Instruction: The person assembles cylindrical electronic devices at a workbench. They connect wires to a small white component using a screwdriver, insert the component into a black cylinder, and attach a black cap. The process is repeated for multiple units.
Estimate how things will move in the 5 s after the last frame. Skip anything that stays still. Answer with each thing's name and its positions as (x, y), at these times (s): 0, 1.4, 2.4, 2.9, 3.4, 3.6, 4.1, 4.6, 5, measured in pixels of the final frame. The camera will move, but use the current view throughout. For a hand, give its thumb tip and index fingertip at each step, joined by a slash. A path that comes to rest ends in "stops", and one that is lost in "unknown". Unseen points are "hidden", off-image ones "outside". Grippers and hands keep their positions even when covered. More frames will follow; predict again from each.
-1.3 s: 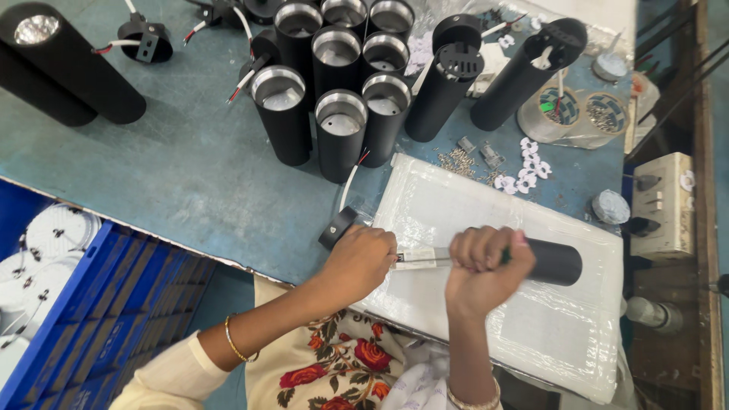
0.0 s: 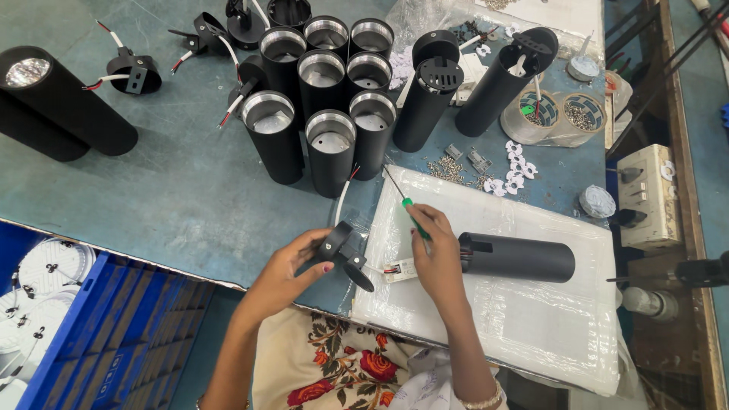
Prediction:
black cylinder housing: (517, 259) (543, 312) (547, 310) (544, 308) (529, 305) stops
black vented cap with mount and cable: (346, 255) (368, 269) (378, 278) stops
white rectangular driver module: (400, 271) (429, 282) (429, 281) (432, 282) stops
small grey terminal cover: (453, 151) (453, 151) (453, 151) (453, 151) (453, 151) (455, 156) (460, 152) (432, 314) (431, 315)
left hand: (329, 268)/(334, 234) (357, 281)/(351, 246) (388, 271)/(386, 270) (395, 264)/(394, 268) (392, 262)/(393, 266) (392, 263)/(395, 265) (392, 261)/(395, 263) (394, 266)/(392, 269) (393, 264)/(391, 269)
right hand: (413, 230)/(407, 204) (451, 307)/(447, 266) (443, 296)/(439, 270) (440, 298)/(436, 272) (475, 185)/(472, 173) (459, 169)/(450, 151) (459, 156)/(453, 149) (436, 320)/(419, 306) (424, 321)/(432, 296)

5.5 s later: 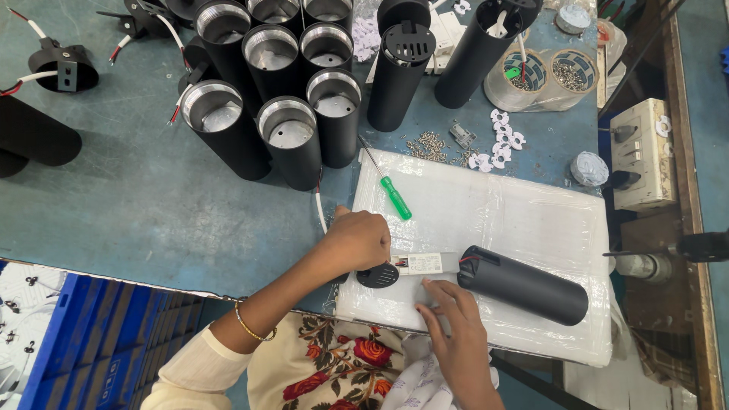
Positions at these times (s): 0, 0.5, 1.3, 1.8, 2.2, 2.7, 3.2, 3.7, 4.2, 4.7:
black vented cap with mount and cable: (371, 271) (371, 272) (376, 275) (370, 277) (370, 278) (371, 281) (362, 276) (367, 284) (372, 277) (345, 266)
white rectangular driver module: (424, 264) (420, 266) (415, 265) (412, 268) (410, 268) (410, 270) (411, 272) (412, 274) (409, 256) (407, 280)
small grey terminal cover: (432, 302) (410, 267) (403, 264) (402, 268) (402, 269) hidden hidden hidden (406, 267) (399, 284)
left hand: (380, 252)/(379, 260) (380, 255)/(380, 259) (391, 269)/(386, 265) (372, 281)/(386, 284) (369, 280)/(386, 280) (379, 282)/(385, 281) (389, 281)/(390, 254) (398, 287)/(390, 265) (408, 263)/(404, 238) (389, 302)/(392, 279)
right hand: (420, 311)/(426, 282) (414, 286)/(409, 254) (410, 277)/(398, 252) (408, 281)/(398, 254) (404, 288)/(398, 259) (411, 280)/(402, 265) (399, 294)/(403, 274) (400, 293)/(411, 267) (402, 286)/(414, 250) (405, 283)/(398, 269)

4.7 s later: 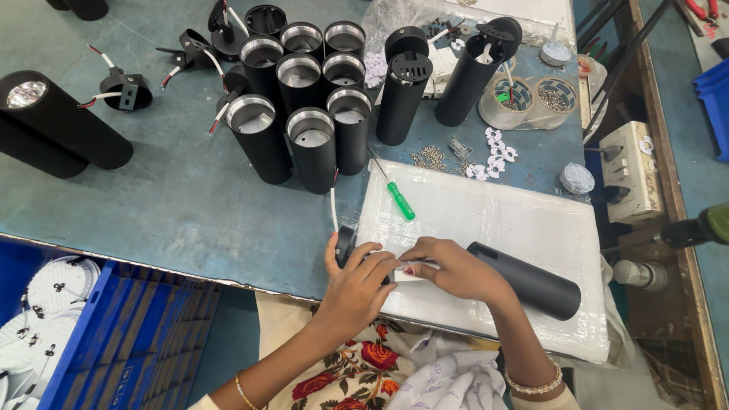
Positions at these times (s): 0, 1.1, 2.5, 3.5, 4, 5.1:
black cylinder housing: (526, 281) (526, 281) (461, 251) (499, 250) (515, 265) (511, 259)
black vented cap with mount and cable: (353, 253) (357, 247) (334, 190) (561, 167) (504, 150) (516, 197)
white rectangular driver module: (410, 271) (414, 265) (434, 242) (533, 213) (505, 223) hidden
small grey terminal cover: (402, 271) hidden (414, 234) hidden hidden hidden
left hand: (394, 286)/(396, 263) (401, 273)/(403, 263) (345, 190)/(299, 160) (571, 162)/(541, 116) (503, 141)/(508, 110) (519, 213)/(527, 168)
right hand: (408, 271)/(402, 259) (412, 276)/(410, 258) (440, 273)/(480, 229) (497, 242)/(524, 204) (486, 244)/(511, 218) (490, 262)/(504, 226)

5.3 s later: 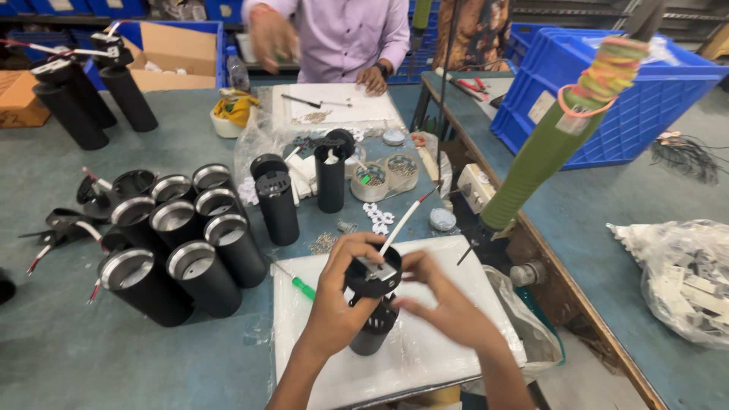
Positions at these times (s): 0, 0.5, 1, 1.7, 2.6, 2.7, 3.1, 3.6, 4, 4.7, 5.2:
black cylinder housing: (371, 328) (371, 328) (371, 328) (363, 321) (366, 325) (367, 325) (368, 327) (366, 328) (358, 257) (330, 167) (327, 188)
black vented cap with mount and cable: (375, 279) (398, 281) (377, 278) (400, 288) (391, 292) (390, 296) (392, 297) (386, 298) (362, 218) (321, 146) (321, 154)
left hand: (384, 290)/(379, 262) (403, 296)/(391, 237) (370, 282)/(347, 233) (394, 339)/(352, 294) (393, 344)/(349, 285) (393, 345)/(350, 285) (393, 350)/(366, 309) (387, 351)/(359, 312) (375, 261)/(340, 232) (343, 175)/(315, 154) outside
right hand: (397, 308)/(400, 258) (407, 232)/(393, 218) (394, 278)/(371, 241) (424, 288)/(392, 250) (404, 304)/(379, 266) (401, 311)/(378, 272) (406, 308)/(378, 277) (398, 311)/(372, 273) (407, 315)/(412, 283) (408, 306)/(419, 278) (404, 318)/(405, 312)

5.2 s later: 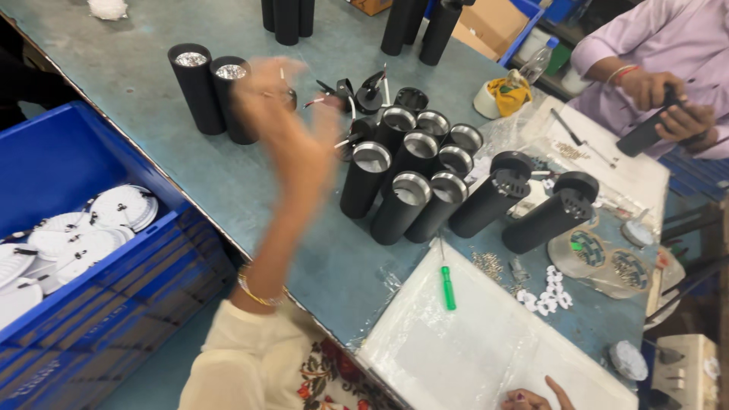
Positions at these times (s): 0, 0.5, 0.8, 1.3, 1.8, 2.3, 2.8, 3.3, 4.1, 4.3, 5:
black cylinder housing: (237, 102) (248, 106) (255, 123) (404, 296) (418, 313) (414, 323) (419, 320) (419, 323) (423, 312) (420, 317) (415, 293)
left hand: (334, 111)/(299, 82) (265, 104)/(240, 82) (266, 129)/(240, 125) (356, 268)/(362, 246) (388, 274)/(408, 275) (387, 274)/(401, 286) (386, 268)/(401, 291) (388, 267)/(397, 298) (383, 282)/(402, 307) (395, 283)/(396, 287) (404, 325)/(393, 281)
right hand: (524, 389)/(531, 386) (536, 390)/(560, 381) (533, 389)/(548, 372) (448, 360)/(471, 311) (473, 368)/(475, 348) (430, 390)/(435, 379) (461, 365)/(467, 357) (470, 362)/(480, 350) (474, 341)/(467, 326) (476, 341)/(468, 319) (448, 329)/(451, 320)

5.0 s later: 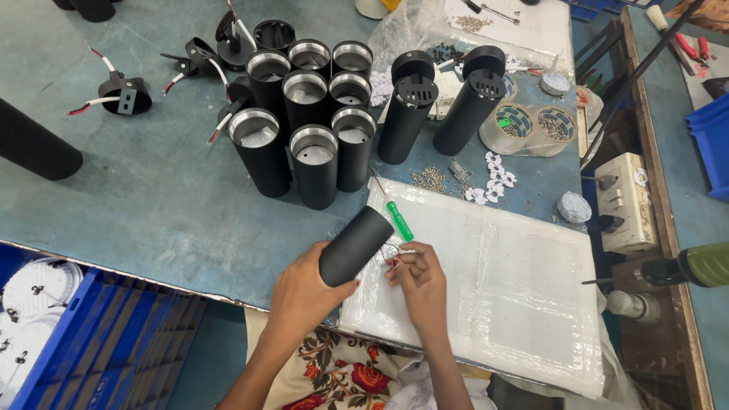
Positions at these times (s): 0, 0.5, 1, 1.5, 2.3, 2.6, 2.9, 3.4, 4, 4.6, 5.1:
black cylinder housing: (355, 246) (323, 240) (314, 259) (318, 257) (324, 261) (322, 260) (336, 253) (329, 249) (318, 250) (318, 246) (320, 244)
left hand: (353, 284)/(328, 245) (355, 250)/(352, 200) (377, 252)/(381, 249) (380, 255)/(382, 248) (389, 270)/(395, 265) (393, 264)/(393, 259) (370, 270)/(384, 214) (363, 251)/(367, 209) (373, 264)/(383, 256) (377, 250)/(384, 239) (380, 249)/(387, 239)
right hand: (400, 265)/(400, 255) (378, 251)/(378, 240) (383, 264)/(377, 267) (387, 270)/(383, 272) (399, 274)/(400, 262) (400, 270)/(398, 259) (409, 253)/(408, 248) (397, 273)/(397, 271) (421, 216)/(420, 210) (429, 101)/(411, 103) (422, 91)/(411, 99)

